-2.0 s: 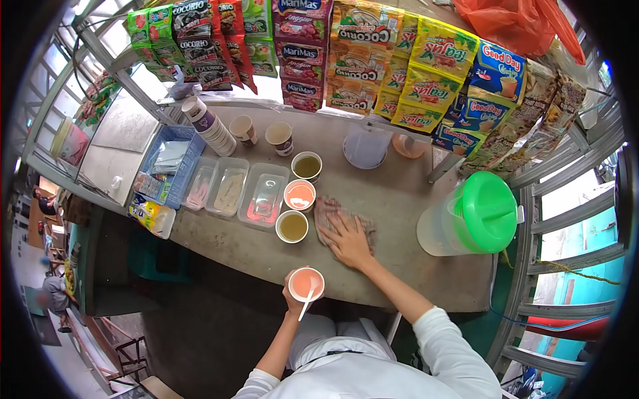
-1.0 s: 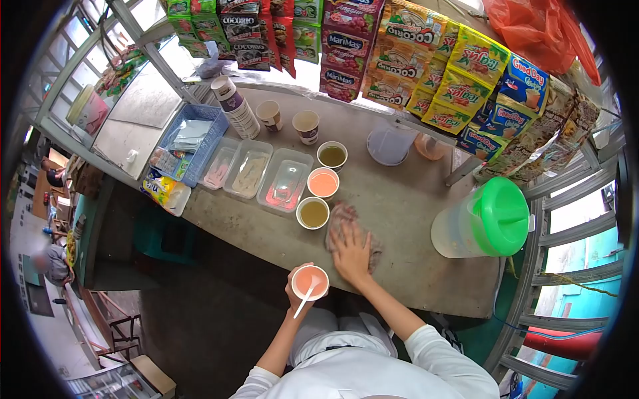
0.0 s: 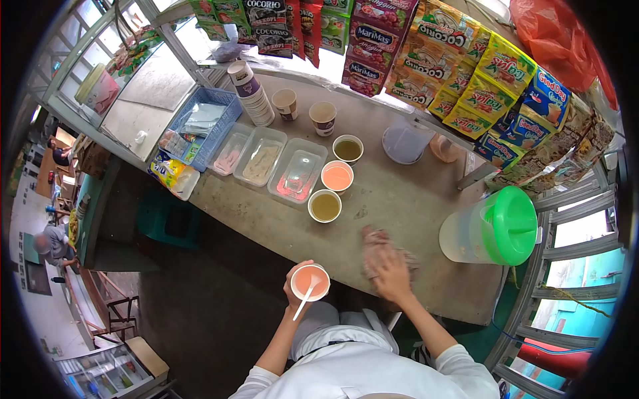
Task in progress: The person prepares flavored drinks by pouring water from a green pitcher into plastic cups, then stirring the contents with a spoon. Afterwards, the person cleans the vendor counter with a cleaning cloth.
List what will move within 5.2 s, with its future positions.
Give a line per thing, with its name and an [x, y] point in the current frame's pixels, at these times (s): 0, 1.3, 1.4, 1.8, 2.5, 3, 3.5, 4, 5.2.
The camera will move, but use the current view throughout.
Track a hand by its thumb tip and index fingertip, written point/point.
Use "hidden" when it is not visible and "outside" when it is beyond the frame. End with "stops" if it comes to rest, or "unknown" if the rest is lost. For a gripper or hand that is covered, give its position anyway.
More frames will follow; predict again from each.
checkered cleaning cloth: [386, 257] [392, 247] [381, 257] [307, 247] [212, 208] [192, 205] [238, 197] [222, 196] [223, 202]
paper cup of pink drink: [310, 282] [310, 288] [303, 286] [256, 270] [181, 241] [173, 235] [175, 233] [185, 234] [184, 238]
white plastic spoon: [305, 298] [305, 304] [297, 303] [254, 285] [180, 255] [171, 249] [173, 247] [182, 247] [182, 251]
left hand: [330, 285]/[303, 266] [326, 290]/[300, 271] [320, 288]/[293, 269] [273, 272]/[245, 254] [194, 240]/[175, 229] [186, 233]/[166, 224] [188, 232]/[171, 221] [199, 234]/[181, 220] [199, 239]/[181, 225]
right hand: [374, 277]/[368, 256] [377, 263]/[375, 241] [369, 280]/[363, 258] [303, 270]/[290, 251] [217, 227]/[200, 211] [197, 214]/[183, 204] [234, 215]/[226, 190] [220, 215]/[210, 194] [225, 217]/[212, 197]

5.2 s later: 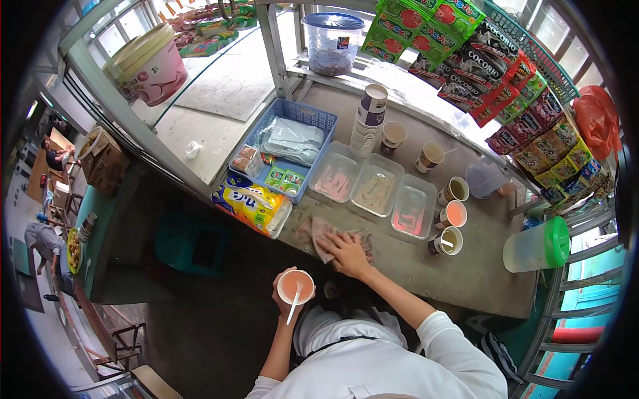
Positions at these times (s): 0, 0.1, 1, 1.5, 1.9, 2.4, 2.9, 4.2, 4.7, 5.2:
checkered cleaning cloth: [335, 240] [333, 235] [322, 215] [308, 241] [325, 239] [332, 261] [386, 291] [394, 255] stops
paper cup of pink drink: [296, 287] [294, 289] [286, 290] [287, 290] [284, 292] [287, 294] [305, 288] [313, 279] [305, 271] [310, 270]
white plastic spoon: [295, 304] [293, 306] [285, 306] [284, 307] [283, 309] [291, 313] [304, 308] [310, 297] [301, 288] [306, 286]
left hand: [316, 287]/[290, 272] [315, 289]/[287, 274] [307, 288]/[276, 277] [306, 288]/[281, 277] [305, 288]/[277, 277] [311, 290]/[278, 277] [328, 288]/[300, 271] [332, 283]/[307, 263] [325, 276]/[300, 256] [329, 274]/[304, 253]
right hand: [335, 257]/[321, 236] [333, 250]/[322, 228] [309, 225]/[308, 196] [309, 257]/[290, 238] [325, 241]/[316, 222] [327, 269]/[310, 260] [373, 303]/[361, 297] [341, 208]/[343, 196] [340, 211]/[340, 203] [347, 215]/[355, 201]

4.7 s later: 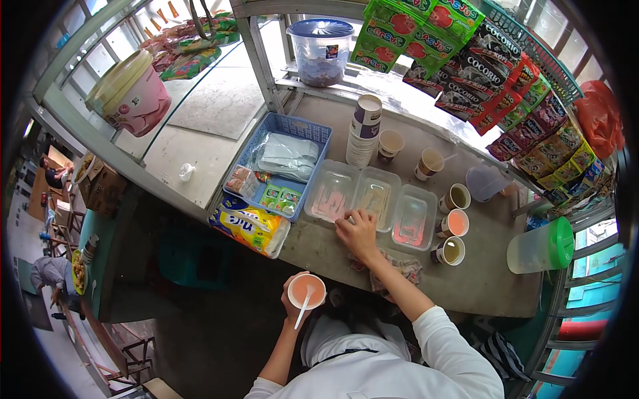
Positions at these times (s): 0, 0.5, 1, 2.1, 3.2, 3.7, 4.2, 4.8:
checkered cleaning cloth: [393, 270] [393, 270] [393, 270] [393, 270] [400, 270] [401, 274] [408, 292] [391, 287]
paper cup of pink drink: [307, 291] [312, 290] [315, 291] [329, 291] [329, 307] [348, 325] [354, 330] [354, 332]
white plastic spoon: [304, 308] [308, 306] [312, 307] [323, 308] [326, 323] [347, 342] [356, 347] [356, 348]
left hand: [327, 294]/[301, 277] [331, 293]/[304, 274] [336, 295]/[310, 276] [348, 294]/[323, 275] [349, 309]/[321, 292] [366, 324]/[340, 313] [374, 328]/[345, 319] [374, 329]/[345, 322]
right hand: [339, 228]/[338, 221] [346, 232]/[354, 218] [341, 228]/[349, 217] [401, 247]/[402, 238] [379, 268]/[382, 249] [378, 265]/[376, 244] [398, 299]/[395, 286] [376, 291]/[371, 277]

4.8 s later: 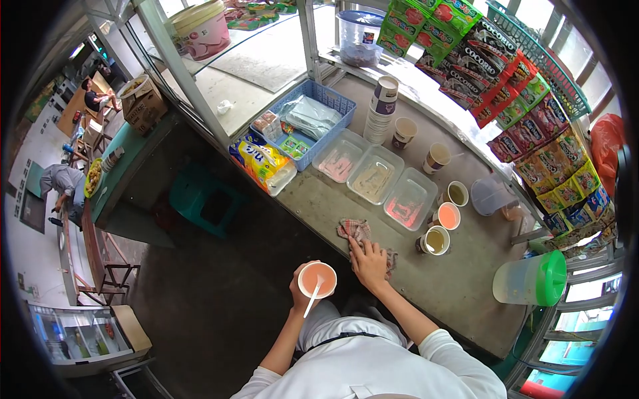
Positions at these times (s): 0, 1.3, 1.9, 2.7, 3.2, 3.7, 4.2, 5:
checkered cleaning cloth: [364, 245] [300, 212] [303, 223] [412, 299] [425, 311] [430, 295] [480, 310] [484, 307]
paper cup of pink drink: [316, 280] [274, 228] [297, 267] [366, 313] [383, 313] [404, 303] [415, 298] [410, 277]
white plastic spoon: [313, 297] [270, 246] [293, 285] [361, 329] [375, 329] [397, 318] [407, 313] [429, 283]
left hand: [337, 287]/[311, 265] [289, 232]/[269, 213] [317, 270]/[291, 249] [380, 315]/[360, 296] [393, 315]/[380, 297] [408, 303]/[403, 285] [418, 300]/[415, 281] [412, 287]/[408, 262]
right hand: [352, 253]/[352, 236] [286, 225]/[284, 208] [299, 223]/[292, 212] [417, 312]/[420, 301] [433, 322]/[432, 312] [428, 304]/[431, 292] [484, 307]/[490, 298] [426, 292]/[427, 288]

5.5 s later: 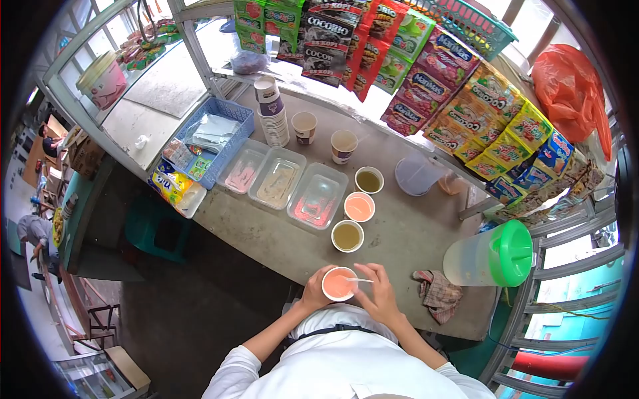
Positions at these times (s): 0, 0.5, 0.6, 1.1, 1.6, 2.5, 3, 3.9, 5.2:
paper cup of pink drink: [339, 283] [385, 273] [390, 264] [404, 209] [397, 193] stops
white plastic spoon: [356, 280] [395, 273] [400, 264] [411, 211] [404, 199] [401, 199] [408, 200] [417, 199] [414, 207]
left hand: [346, 292]/[336, 268] [384, 279]/[375, 259] [390, 269]/[380, 248] [373, 276]/[365, 258] [357, 278]/[353, 269] [357, 277]/[353, 268] [357, 277]/[353, 268] [357, 277]/[353, 268] [306, 239]/[304, 231]
right hand: [350, 293]/[358, 268] [368, 287]/[404, 252] [375, 276]/[410, 243] [389, 220]/[416, 189] [383, 202]/[409, 175] [382, 203]/[401, 175] [402, 199]/[402, 198] [423, 205]/[420, 200] [420, 218]/[416, 212]

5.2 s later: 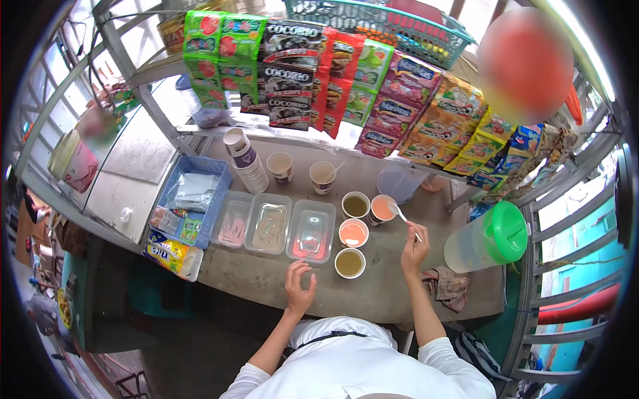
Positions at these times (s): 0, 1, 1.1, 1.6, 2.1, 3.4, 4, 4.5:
white plastic spoon: [404, 219] [454, 286] [453, 288] [473, 300] [453, 302] [368, 256] [318, 213] [316, 209]
left hand: [312, 276]/[309, 270] [440, 287]/[435, 281] [438, 285]/[437, 284] [438, 288]/[439, 286] [441, 287]/[439, 288] [376, 303]/[376, 295] [278, 284]/[280, 274] [267, 275]/[271, 265]
right hand: [412, 228]/[407, 223] [466, 293]/[459, 289] [464, 295]/[457, 292] [476, 310]/[477, 304] [450, 321]/[455, 311] [391, 270]/[379, 263] [329, 207]/[332, 209] [328, 201]/[324, 205]

